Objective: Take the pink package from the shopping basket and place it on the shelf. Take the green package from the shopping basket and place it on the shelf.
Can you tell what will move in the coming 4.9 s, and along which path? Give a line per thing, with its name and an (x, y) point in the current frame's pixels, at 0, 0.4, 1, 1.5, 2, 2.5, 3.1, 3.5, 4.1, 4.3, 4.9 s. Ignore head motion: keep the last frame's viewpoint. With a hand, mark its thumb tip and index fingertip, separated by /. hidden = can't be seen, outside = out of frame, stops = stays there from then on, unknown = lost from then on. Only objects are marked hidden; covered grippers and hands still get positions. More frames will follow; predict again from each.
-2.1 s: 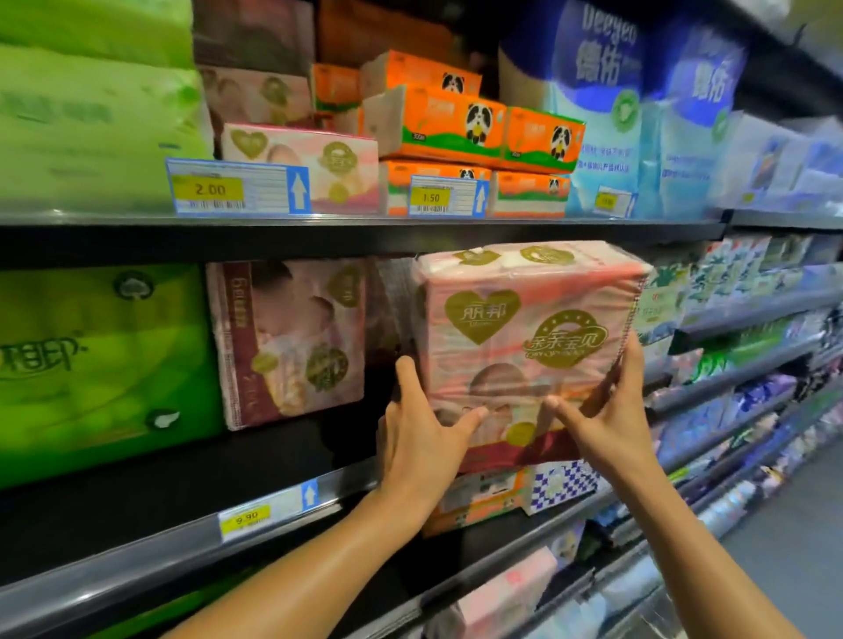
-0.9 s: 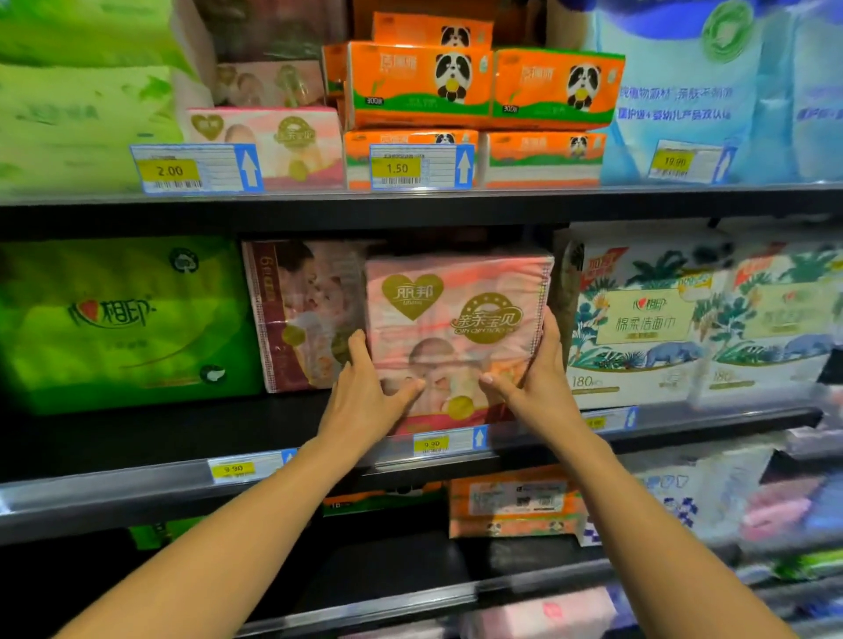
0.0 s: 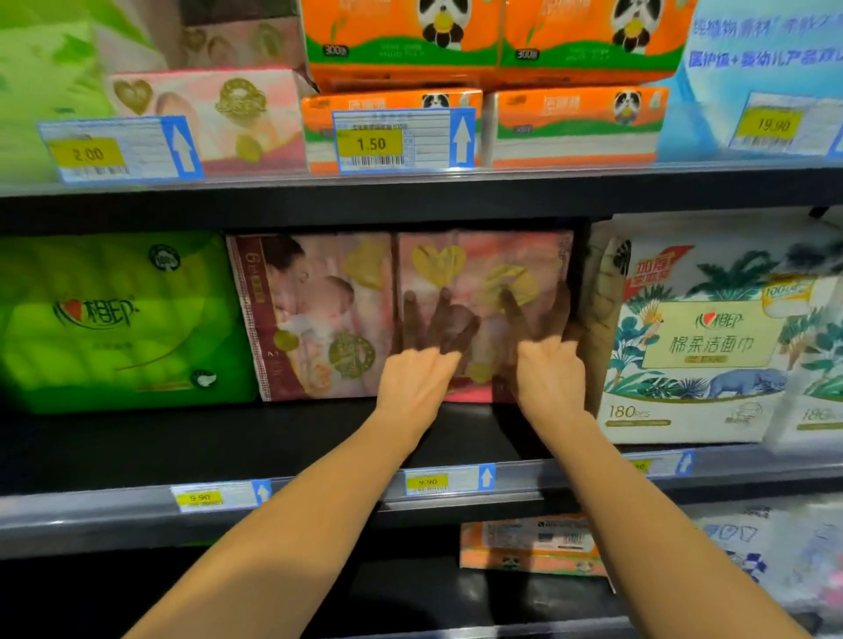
pink tissue package with baby picture: (483, 314) (479, 306) (442, 375) stops
left hand: (425, 370)/(447, 350) (423, 384)/(433, 377) (505, 470)/(514, 411) outside unknown
right hand: (537, 372)/(527, 368) (516, 355)/(525, 352) (603, 497)/(657, 443) unknown

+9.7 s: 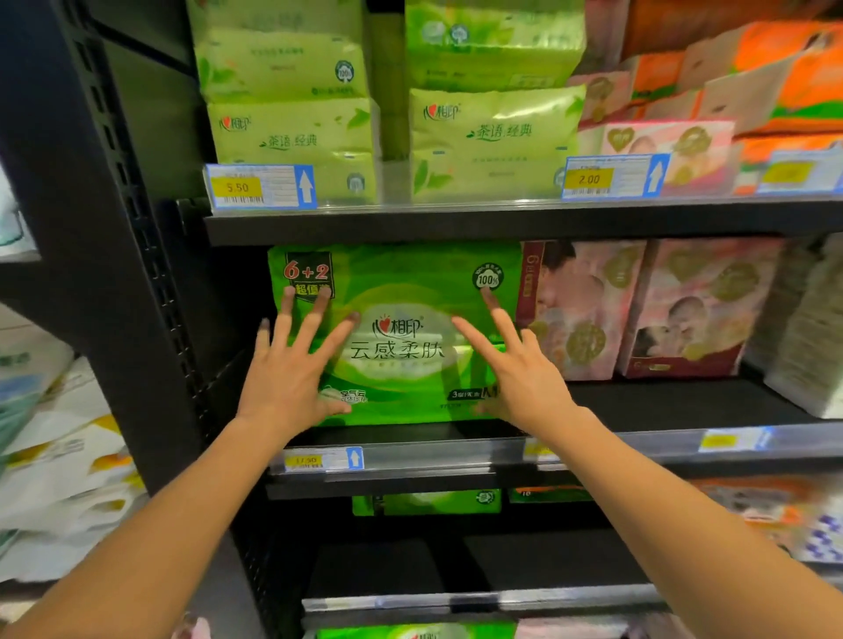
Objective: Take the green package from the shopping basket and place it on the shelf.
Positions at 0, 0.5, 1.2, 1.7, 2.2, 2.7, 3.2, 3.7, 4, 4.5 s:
green 6+2 tissue package with white oval: (398, 335) (370, 319) stops
left hand: (355, 414)/(349, 311) (517, 421)/(507, 378) outside outside outside outside outside outside outside outside
right hand: (481, 405)/(461, 314) (730, 462)/(764, 407) outside outside outside outside outside outside outside outside

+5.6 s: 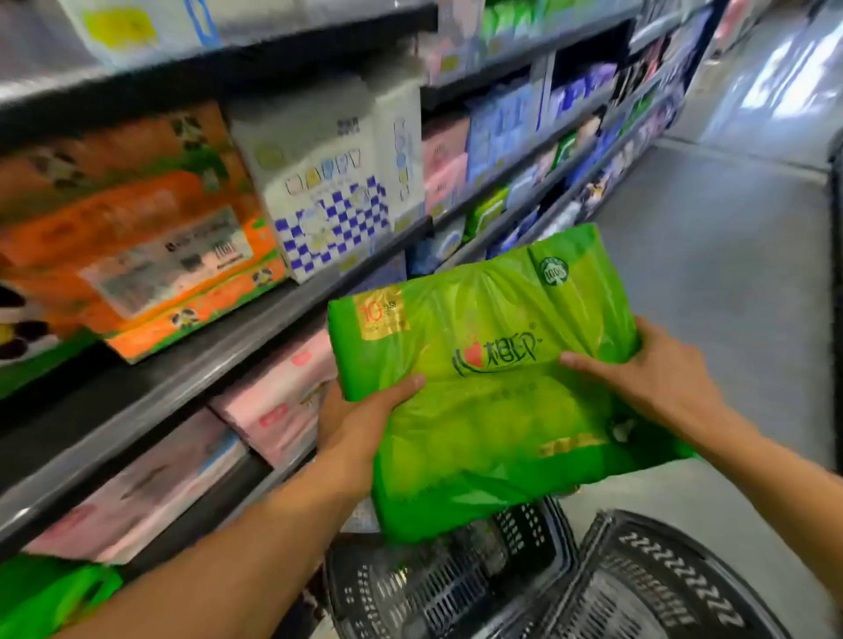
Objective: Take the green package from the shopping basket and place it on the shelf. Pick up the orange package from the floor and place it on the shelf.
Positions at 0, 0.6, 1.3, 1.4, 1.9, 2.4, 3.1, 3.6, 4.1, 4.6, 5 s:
yellow-green 10-pack tissue package: (498, 379) hidden hidden hidden hidden hidden outside hidden hidden hidden hidden

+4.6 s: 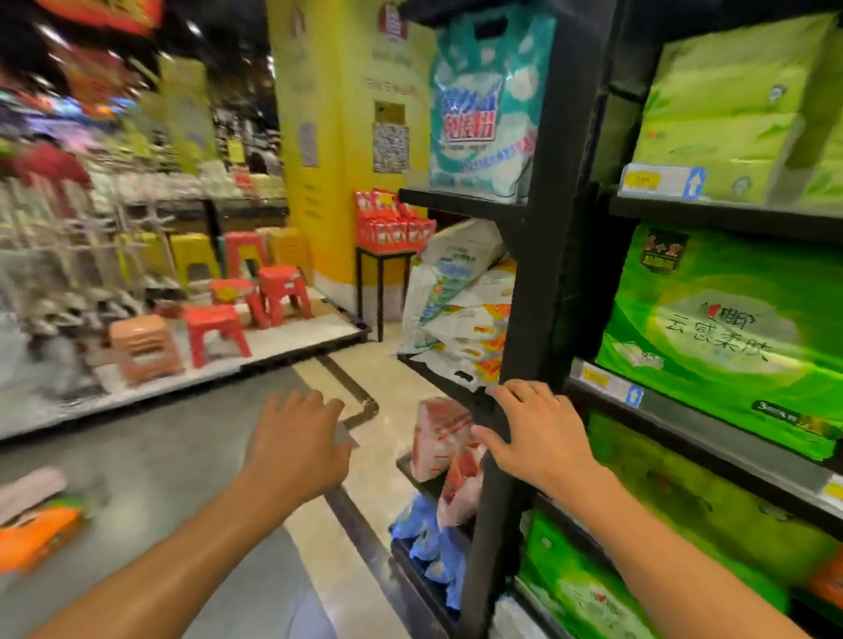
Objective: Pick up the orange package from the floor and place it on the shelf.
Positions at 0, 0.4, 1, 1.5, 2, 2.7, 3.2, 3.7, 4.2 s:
orange panda tissue package: (36, 538) (36, 538) (36, 538) (36, 538) (36, 538) (36, 538) (36, 538) (18, 549) (22, 555)
left hand: (356, 443)/(341, 411) outside outside outside outside outside outside outside outside
right hand: (475, 428)/(489, 391) (148, 423)/(170, 361) outside outside outside outside outside (28, 513)/(46, 498) (17, 521)/(50, 509)

